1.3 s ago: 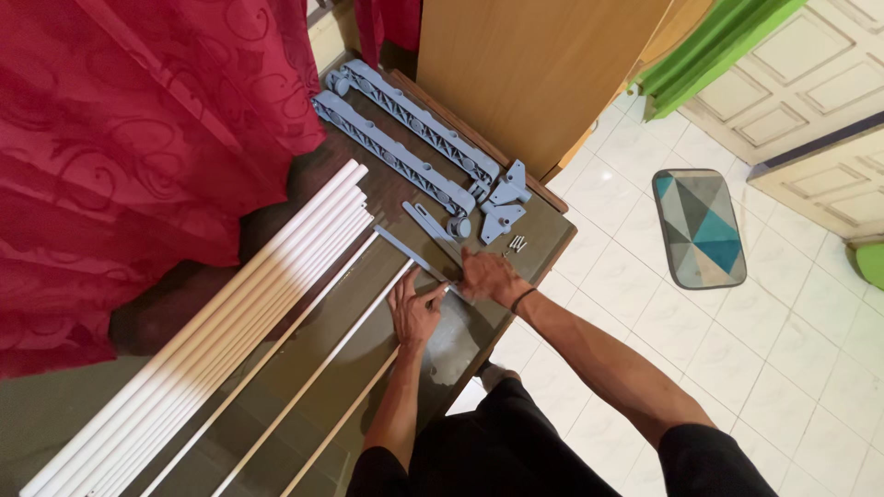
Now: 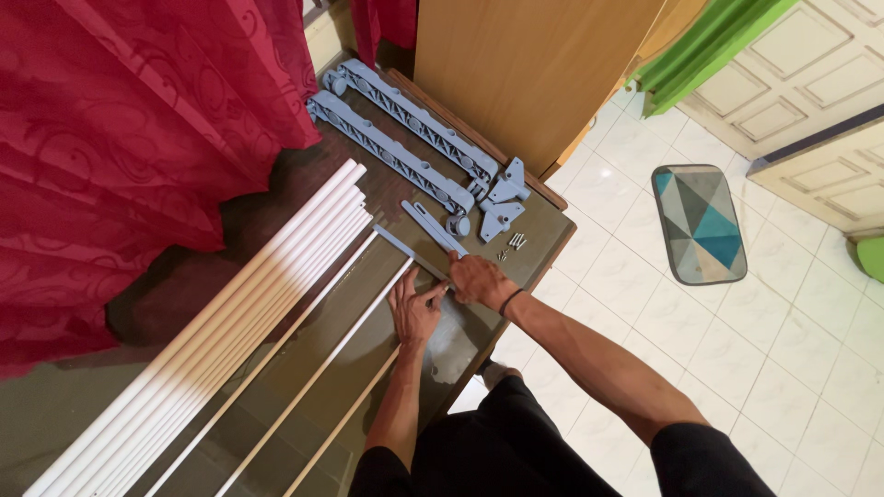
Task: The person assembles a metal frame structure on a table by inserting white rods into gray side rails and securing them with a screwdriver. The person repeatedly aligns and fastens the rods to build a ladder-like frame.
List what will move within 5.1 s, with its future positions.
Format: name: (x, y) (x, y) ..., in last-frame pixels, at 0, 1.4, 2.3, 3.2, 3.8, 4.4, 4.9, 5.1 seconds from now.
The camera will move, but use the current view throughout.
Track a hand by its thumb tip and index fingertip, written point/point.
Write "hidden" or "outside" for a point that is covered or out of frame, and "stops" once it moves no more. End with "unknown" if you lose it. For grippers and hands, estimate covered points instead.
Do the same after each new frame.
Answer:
right hand: (462, 291)/(462, 260) (454, 273)/(458, 270) (460, 277)/(468, 278) (465, 288)/(463, 282) (457, 282)/(451, 283) (451, 285)/(458, 276) (435, 286)/(461, 271) (435, 282)/(460, 274)

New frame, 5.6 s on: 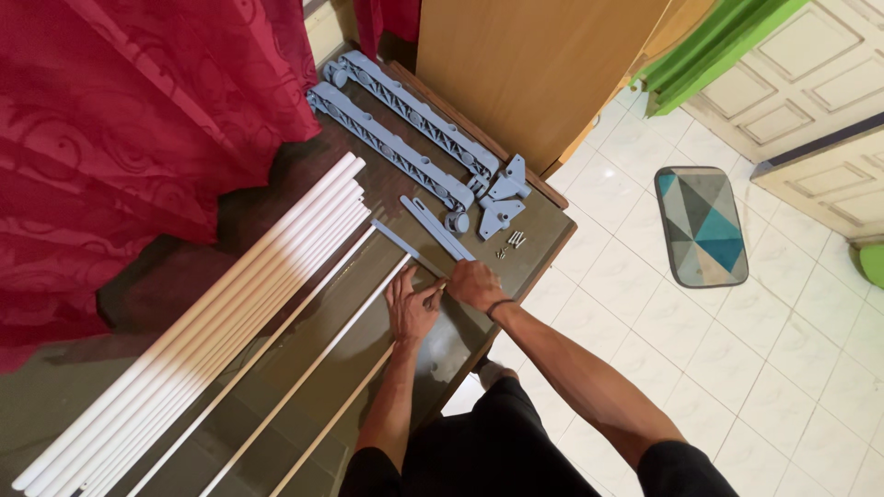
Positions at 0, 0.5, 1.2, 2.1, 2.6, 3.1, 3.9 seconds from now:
black-handled screwdriver: (450, 283) (492, 279) (510, 284) (485, 283) (380, 345) (329, 394) (331, 401)
left hand: (439, 293)/(442, 279) (441, 292)/(444, 278) (498, 269)/(494, 263) (438, 292)/(434, 287) (329, 399)/(327, 395) (257, 474)/(255, 468) outside/(273, 491)
right hand: (449, 280)/(462, 279) (498, 285)/(497, 282) (513, 297)/(516, 295) (494, 294)/(497, 280) (397, 351)/(391, 341) (350, 393)/(330, 381) (339, 410)/(353, 397)

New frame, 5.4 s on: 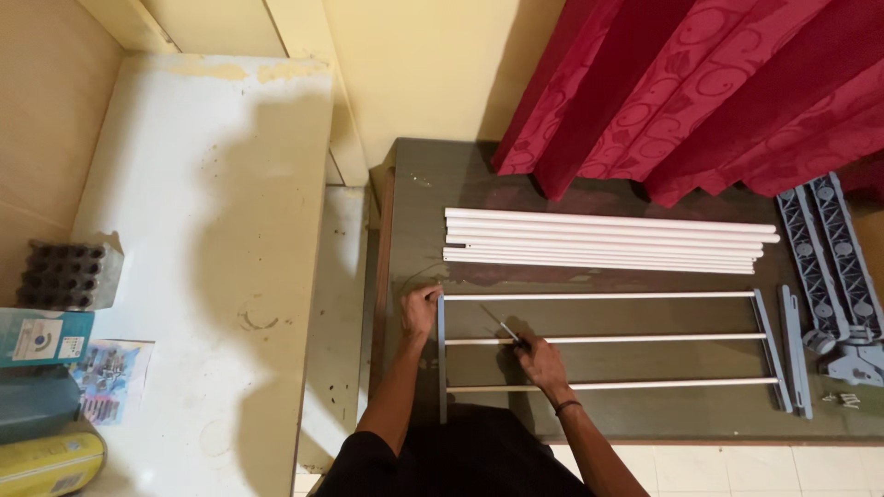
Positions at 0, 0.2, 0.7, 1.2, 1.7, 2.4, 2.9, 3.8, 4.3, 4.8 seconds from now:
black-handled screwdriver: (508, 331) (511, 333) (511, 333) (510, 335) (501, 313) (456, 298) (453, 299) (438, 300) stops
right hand: (517, 349)/(521, 337) (519, 349)/(523, 338) (518, 351)/(522, 342) (516, 351)/(522, 345) (507, 330)/(514, 325) (474, 307)/(464, 293) (467, 306)/(459, 294) (450, 299)/(448, 300) (445, 302)/(445, 300) (442, 311)/(428, 293)

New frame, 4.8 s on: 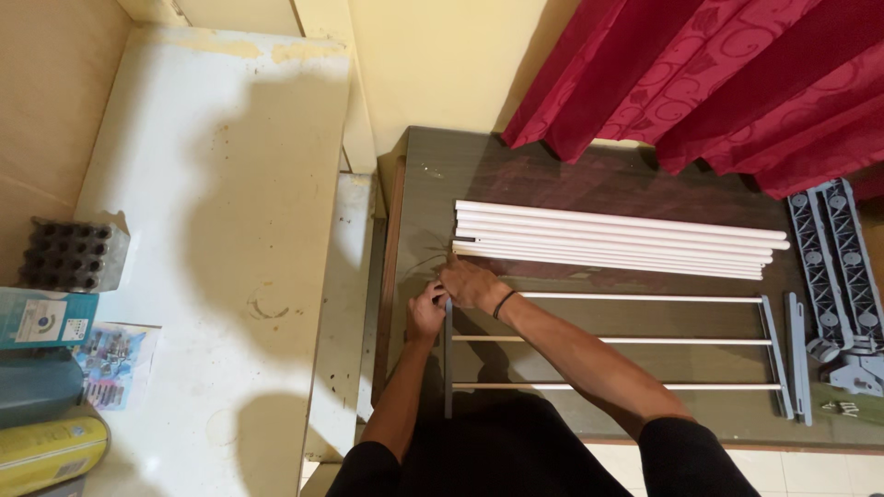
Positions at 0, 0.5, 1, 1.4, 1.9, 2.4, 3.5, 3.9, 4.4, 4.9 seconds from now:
right hand: (454, 299)/(441, 280) (446, 293)/(442, 271) (458, 294)/(442, 276) (452, 282)/(456, 278) (464, 282)/(460, 275) (458, 291)/(461, 271) (462, 287)/(458, 271) (461, 274)/(460, 272) (462, 286)/(461, 280) (449, 297)/(458, 278)

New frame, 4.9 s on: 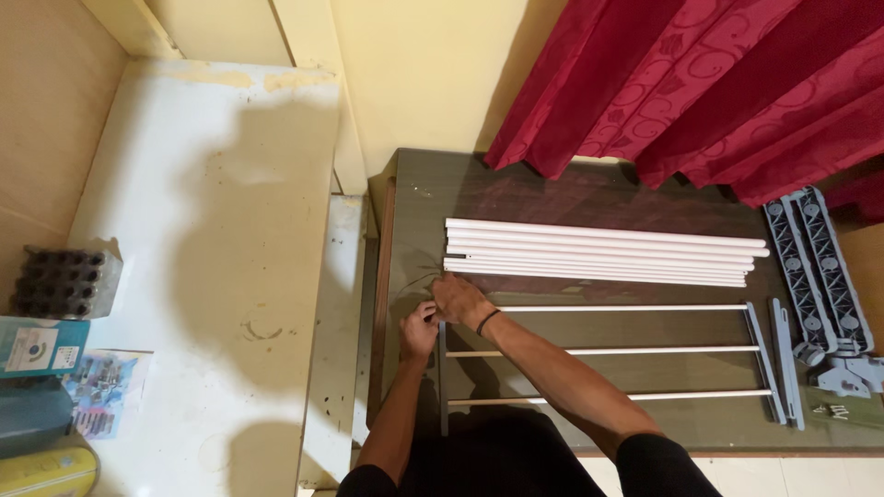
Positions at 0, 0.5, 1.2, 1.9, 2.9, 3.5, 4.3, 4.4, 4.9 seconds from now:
right hand: (438, 320)/(446, 302) (439, 319)/(447, 306) (451, 312)/(451, 303) (450, 314)/(453, 293) (454, 311)/(454, 308) (451, 305)/(453, 306) (444, 314)/(451, 302) (440, 323)/(451, 308) (447, 310)/(451, 301)

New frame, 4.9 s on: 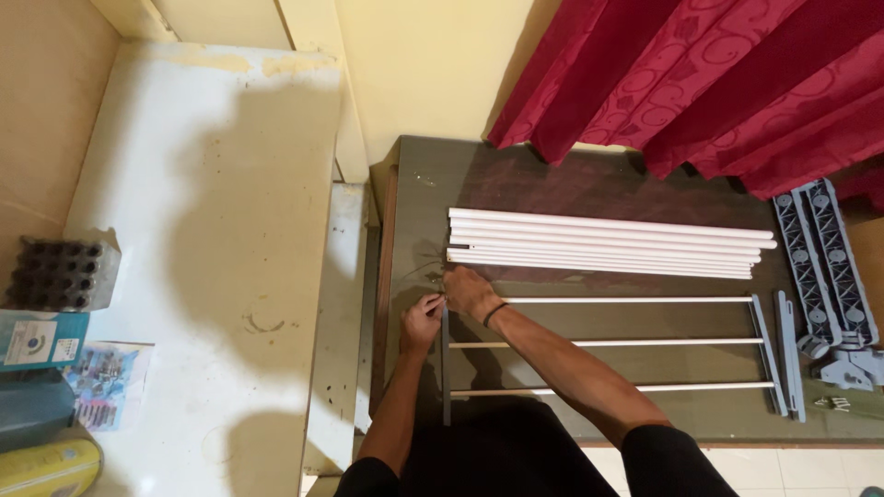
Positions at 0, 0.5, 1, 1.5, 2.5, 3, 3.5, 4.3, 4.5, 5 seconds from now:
black-handled screwdriver: (446, 293) (443, 295) (445, 294) (448, 294) (594, 367) (632, 416) (677, 438) (712, 410) (716, 407) (715, 401)
left hand: (442, 301)/(437, 295) (441, 305)/(436, 296) (444, 303)/(438, 297) (442, 307)/(437, 298) (466, 322)/(462, 300) (559, 416)/(569, 395) (595, 426)/(597, 401) (585, 407)/(591, 383) (587, 402)/(588, 367) (593, 392)/(598, 337)
right hand: (452, 300)/(456, 291) (451, 296)/(451, 294) (456, 304)/(456, 296) (445, 300)/(456, 293) (591, 378)/(602, 363) (621, 430)/(634, 413) (670, 455)/(681, 440) (703, 402)/(711, 408) (711, 396)/(716, 397) (709, 395)/(721, 395)

